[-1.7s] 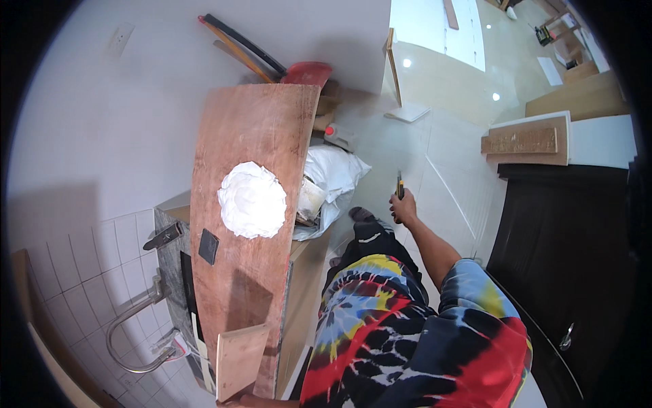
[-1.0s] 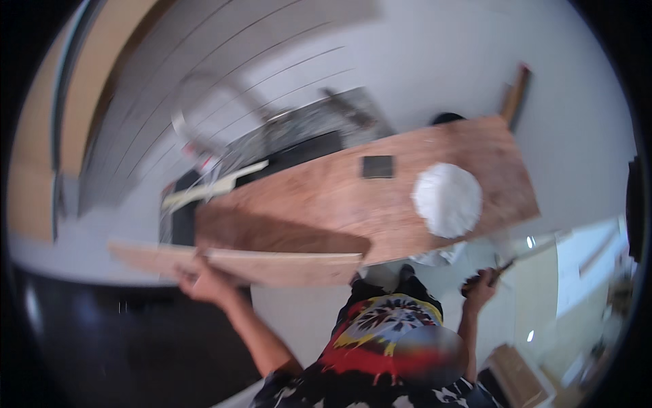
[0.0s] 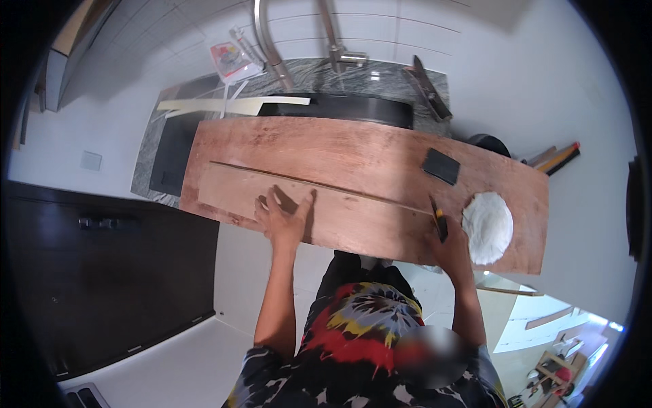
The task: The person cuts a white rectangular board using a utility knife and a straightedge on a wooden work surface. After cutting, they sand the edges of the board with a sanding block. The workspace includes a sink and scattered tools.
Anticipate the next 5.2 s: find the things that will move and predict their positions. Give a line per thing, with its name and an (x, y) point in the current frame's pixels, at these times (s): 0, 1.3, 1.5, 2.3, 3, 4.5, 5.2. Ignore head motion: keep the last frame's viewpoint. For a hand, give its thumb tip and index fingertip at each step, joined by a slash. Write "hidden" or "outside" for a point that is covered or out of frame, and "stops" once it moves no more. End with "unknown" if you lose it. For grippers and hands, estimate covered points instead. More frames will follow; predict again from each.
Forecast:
narrow plywood board: (316, 212) (278, 208) (280, 212) (277, 207) (277, 210) (278, 207) (292, 213)
yellow and black utility knife: (439, 220) (221, 167) (218, 168) (230, 162) (218, 164) (215, 165) (293, 176)
left hand: (311, 202)/(267, 190) (249, 187)/(231, 186) (249, 187)/(231, 186) (250, 186)/(234, 183) (246, 186)/(229, 184) stops
right hand: (434, 229)/(445, 214) (229, 172)/(231, 169) (231, 173)/(233, 171) (233, 164)/(237, 162) (229, 167)/(230, 169) (231, 173)/(234, 173) (290, 173)/(293, 170)

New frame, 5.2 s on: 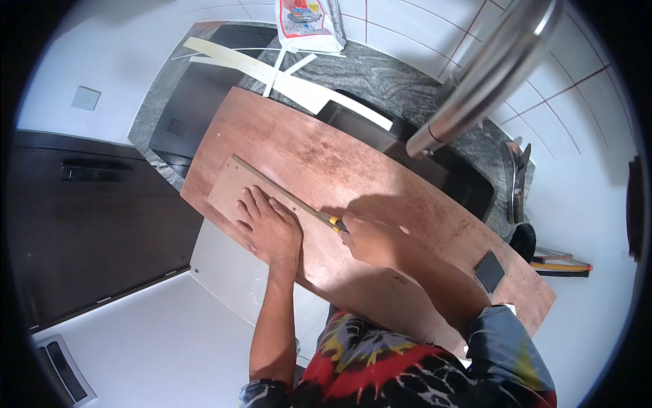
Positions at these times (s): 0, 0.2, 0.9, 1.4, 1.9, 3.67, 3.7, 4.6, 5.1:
narrow plywood board: (321, 257) (313, 252) (308, 250) (304, 246) (314, 255) (335, 273) (337, 272) (358, 273) (360, 282)
yellow and black utility knife: (339, 224) (280, 168) (243, 161) (235, 160) (304, 206) (351, 240) (359, 244) (468, 314) (473, 303)
left hand: (271, 201)/(250, 188) (273, 204)/(252, 191) (275, 205)/(253, 193) (274, 205)/(252, 192) (268, 201)/(247, 188) (362, 267)/(336, 255) (362, 267)/(336, 255) (362, 254)/(335, 242) (385, 275)/(355, 264)
right hand: (338, 223)/(340, 213) (287, 176)/(290, 162) (257, 169)/(257, 169) (254, 177)/(257, 174) (321, 213)/(322, 212) (366, 251)/(365, 245) (373, 256)/(373, 250) (474, 323)/(475, 314) (478, 312)/(476, 292)

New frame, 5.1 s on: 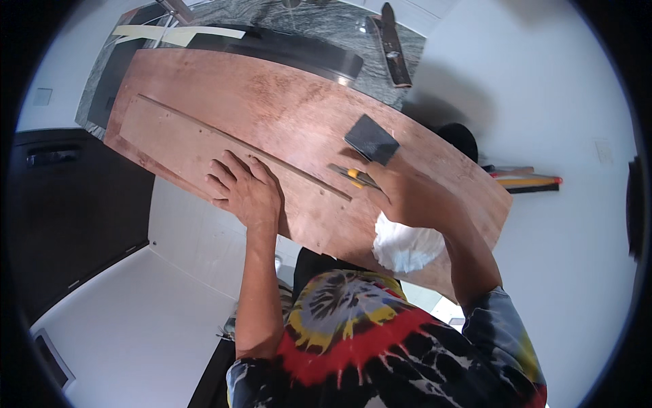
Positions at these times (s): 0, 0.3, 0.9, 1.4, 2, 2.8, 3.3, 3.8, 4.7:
yellow and black utility knife: (359, 177) (263, 130) (217, 126) (332, 187) (337, 151) (206, 118) (241, 137) (285, 162) (277, 129)
right hand: (370, 190)/(360, 163) (273, 140)/(274, 127) (231, 138)/(233, 134) (346, 190)/(346, 184) (343, 167)/(348, 158) (220, 126)/(219, 123) (222, 136)/(220, 132) (306, 170)/(304, 168) (286, 144)/(289, 127)

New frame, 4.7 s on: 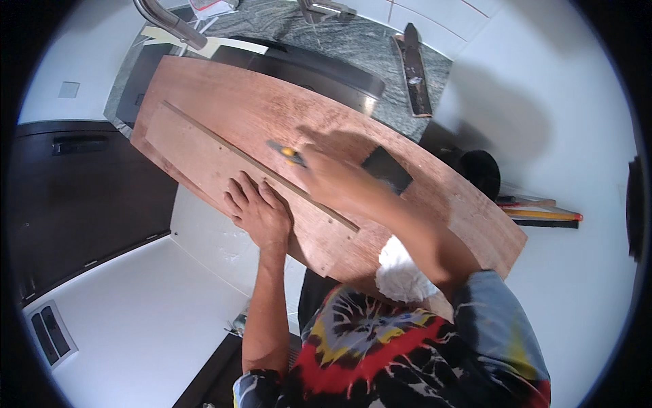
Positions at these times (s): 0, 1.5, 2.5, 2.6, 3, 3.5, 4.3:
yellow and black utility knife: (291, 155) (316, 198) (255, 145) (238, 135) (225, 134) (257, 159) (387, 247)
right hand: (298, 171)/(304, 152) (333, 208)/(334, 201) (262, 153)/(265, 142) (247, 143)/(248, 135) (242, 144)/(243, 139) (272, 172)/(275, 168) (392, 261)/(401, 250)

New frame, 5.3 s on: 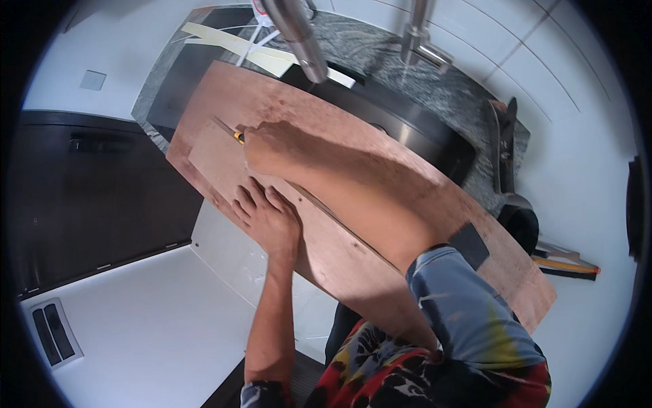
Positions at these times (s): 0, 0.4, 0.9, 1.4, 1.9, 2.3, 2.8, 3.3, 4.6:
narrow plywood board: (301, 231) (291, 219) (288, 218) (286, 220) (303, 231) (307, 229) (298, 216) (253, 220) (294, 215)
yellow and black utility knife: (240, 137) (221, 116) (218, 118) (239, 135) (265, 155) (353, 227) (425, 195) stops
left hand: (269, 190)/(248, 179) (273, 191)/(252, 181) (275, 192)/(254, 184) (274, 190)/(254, 180) (271, 188)/(251, 177) (267, 184)/(245, 177) (288, 173)/(236, 171) (252, 204)/(223, 189) (267, 212)/(259, 196)
right hand: (257, 145)/(257, 137) (233, 128)/(236, 124) (235, 130)/(233, 125) (238, 139)/(236, 131) (282, 174)/(284, 169) (371, 238)/(368, 236) (380, 217)/(397, 192) (290, 243)/(304, 232) (378, 203)/(386, 188)

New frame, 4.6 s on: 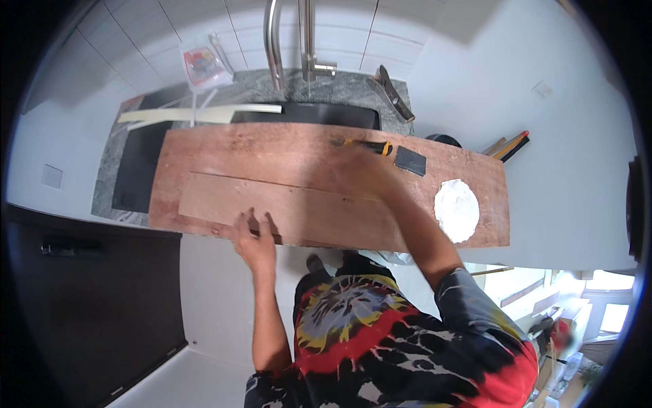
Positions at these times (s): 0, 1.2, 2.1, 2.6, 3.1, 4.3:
narrow plywood board: (285, 212) hidden (283, 229) (285, 230) (287, 231) (275, 222)
yellow and black utility knife: (365, 146) (243, 178) (239, 181) (297, 192) (309, 159) (195, 175)
right hand: (339, 172)/(338, 162) (258, 183)/(253, 181) (255, 184)/(252, 185) (314, 193)/(310, 193) (324, 170)/(323, 166) (209, 180)/(207, 179)

